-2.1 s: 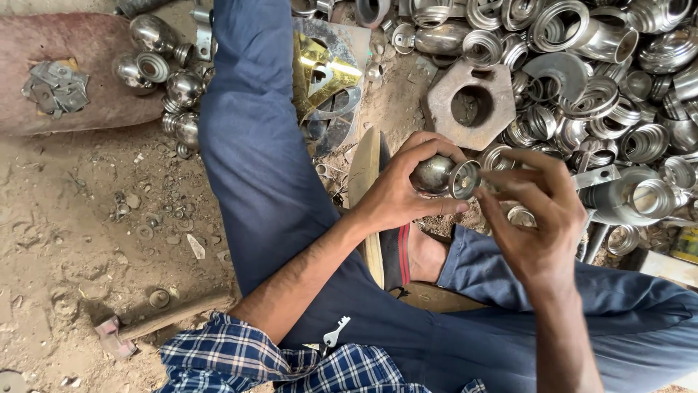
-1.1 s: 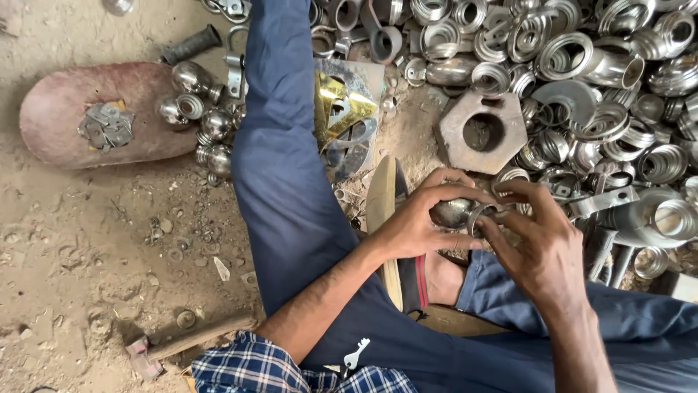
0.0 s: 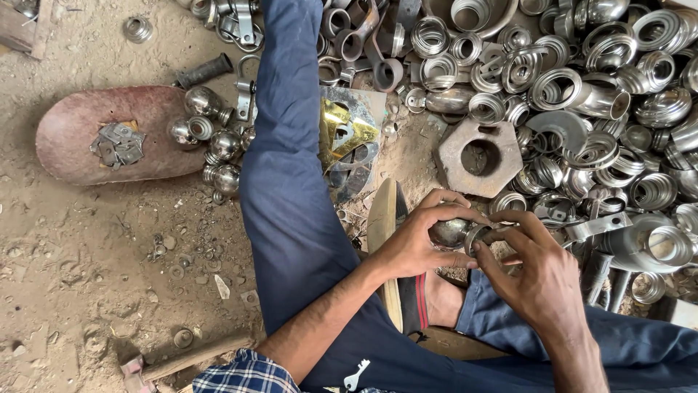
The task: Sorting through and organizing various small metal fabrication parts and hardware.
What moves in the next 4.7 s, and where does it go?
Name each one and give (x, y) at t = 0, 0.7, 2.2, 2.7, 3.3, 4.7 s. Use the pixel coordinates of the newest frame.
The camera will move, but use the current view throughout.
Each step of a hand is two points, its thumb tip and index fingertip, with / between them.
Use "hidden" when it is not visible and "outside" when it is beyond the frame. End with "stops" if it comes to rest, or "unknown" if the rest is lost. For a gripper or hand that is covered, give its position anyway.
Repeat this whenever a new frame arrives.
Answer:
steel ball finial with collar: (457, 233) (462, 231) (463, 232) (461, 231) (467, 231) (301, 86)
left hand: (474, 272)/(483, 225) (482, 268)/(491, 226) (479, 270)/(495, 228) (475, 267)/(491, 228) (465, 257)/(494, 227) (340, 157)/(314, 104)
right hand: (479, 251)/(490, 243) (486, 249)/(499, 239) (494, 244)/(500, 239) (485, 251)/(493, 242) (490, 257)/(501, 242) (488, 235)/(502, 217)

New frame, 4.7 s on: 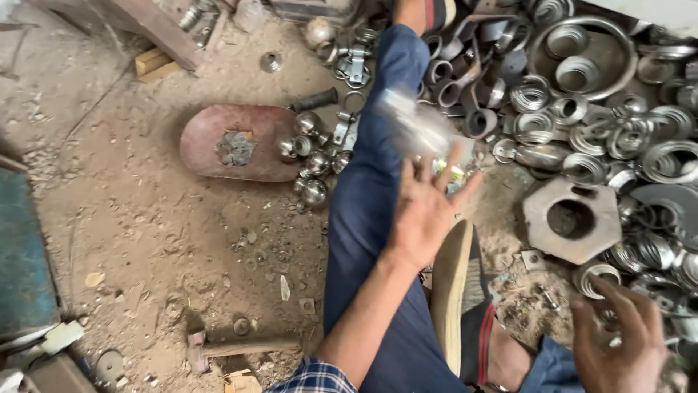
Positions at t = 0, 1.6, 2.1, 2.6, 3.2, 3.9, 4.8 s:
steel ball finial with collar: (417, 126) (263, 72) (244, 65) (220, 148) (220, 148) (220, 148) hidden
bunch of steel ball finials: (310, 156) (310, 156) (310, 156) (310, 156) (312, 155) (281, 149) (317, 149)
left hand: (439, 190)/(423, 141) (268, 86)/(241, 50) (264, 81)/(239, 64) (308, 174)/(280, 146) (320, 197)/(311, 157) (252, 145)/(230, 134) (535, 266)/(542, 259)

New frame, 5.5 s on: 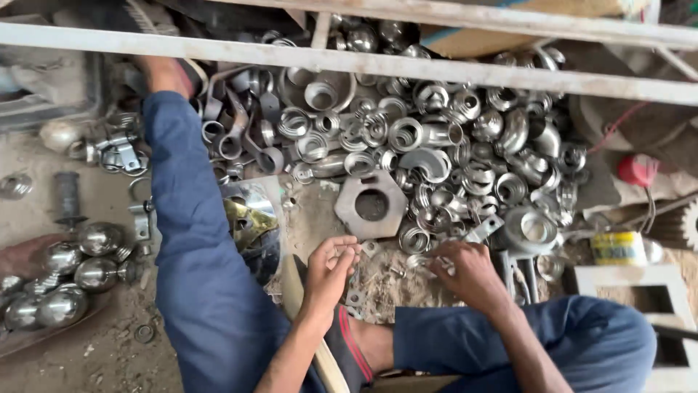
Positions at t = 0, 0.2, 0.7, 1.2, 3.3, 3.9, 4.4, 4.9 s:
flat steel bracket with hole: (483, 229) (477, 228) (463, 225) hidden hidden hidden hidden hidden
ribbed steel collar: hidden hidden hidden hidden hidden (399, 254) (362, 267) (366, 264)
left hand: (357, 250)/(360, 241) (359, 250)/(362, 241) (358, 250)/(360, 240) (361, 253)/(364, 243) (374, 251)/(375, 245) (377, 248)/(387, 226) (361, 257)/(360, 239) (371, 257)/(369, 245)
right hand: (438, 260)/(441, 248) (451, 219)/(457, 206) (440, 251)/(436, 248) (487, 196)/(483, 175) (491, 158)/(508, 157) (419, 271)/(416, 256) (477, 170)/(492, 130) (469, 179)/(490, 144)

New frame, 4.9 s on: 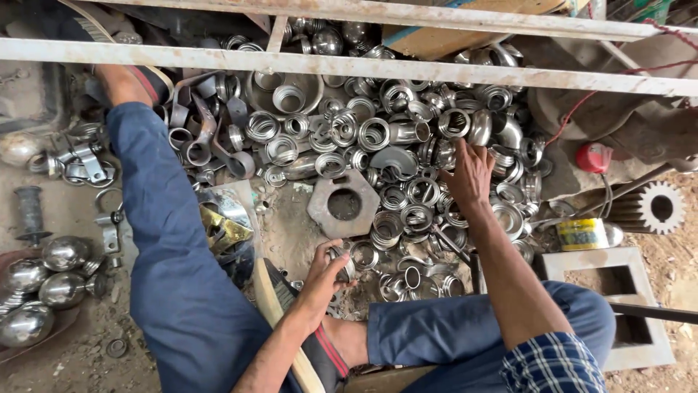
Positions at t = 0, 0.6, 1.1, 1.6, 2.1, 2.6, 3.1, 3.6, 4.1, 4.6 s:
ribbed steel collar: (340, 263) (372, 223) hidden hidden hidden hidden hidden hidden hidden hidden
shiny steel ball: hidden (482, 166) (430, 214) (67, 224) hidden hidden hidden hidden hidden hidden
stepped steel ring: hidden hidden hidden hidden hidden hidden (330, 247) (337, 242) (341, 208) (346, 205)
left hand: (345, 256)/(343, 243) (388, 225)/(375, 203) (413, 226)/(413, 218) (111, 246)/(139, 202) (326, 235)/(353, 222) (336, 246)/(357, 235) (316, 238)/(331, 226) (336, 229)/(341, 216) (358, 215)/(345, 192) (361, 214)/(346, 190)
right hand: (440, 173)/(457, 137) (483, 179)/(490, 155) (461, 201)/(432, 211) unknown

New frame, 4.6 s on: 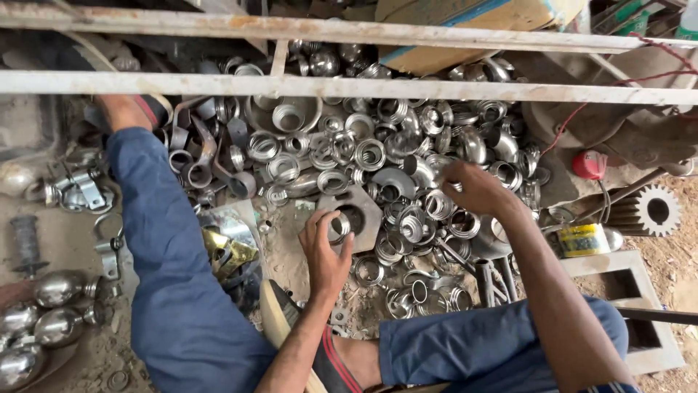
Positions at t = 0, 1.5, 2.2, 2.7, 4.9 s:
left hand: (351, 235)/(337, 211) (370, 234)/(351, 209) (442, 237)/(438, 184) (433, 242)/(435, 191) outside
right hand: (440, 187)/(433, 178) (496, 147)/(499, 147) (486, 222)/(483, 206) (502, 195)/(511, 180) unknown

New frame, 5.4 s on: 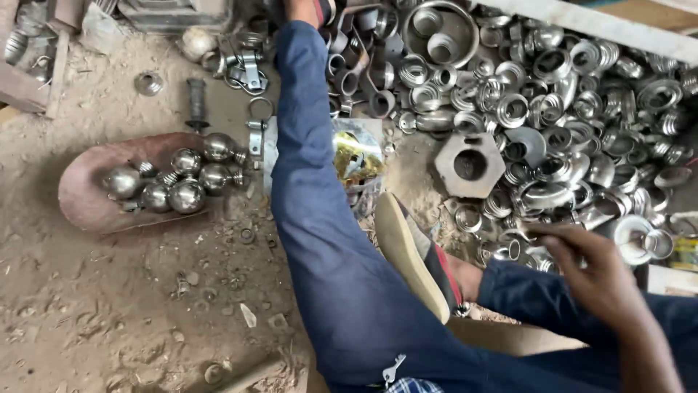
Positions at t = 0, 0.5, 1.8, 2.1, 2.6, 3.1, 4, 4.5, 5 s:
thin metal wire: hidden hidden (517, 240) (516, 249) (522, 257) (522, 271) (530, 278) (535, 288) (538, 278)
left hand: (311, 187)/(321, 186) (417, 97)/(453, 112) (520, 250)/(518, 240) (522, 257)/(522, 238) (521, 252)/(521, 234) (496, 278)/(496, 276) (508, 290)/(505, 288) (525, 293)/(517, 287) (525, 275)/(529, 278)
right hand: (546, 244)/(533, 228) (515, 267)/(488, 222) (521, 271)/(516, 256) (515, 282)/(510, 274) (535, 272)/(533, 264) (550, 273)/(548, 261) (558, 272)/(551, 269) (544, 288)/(539, 282) (555, 280)/(559, 260)

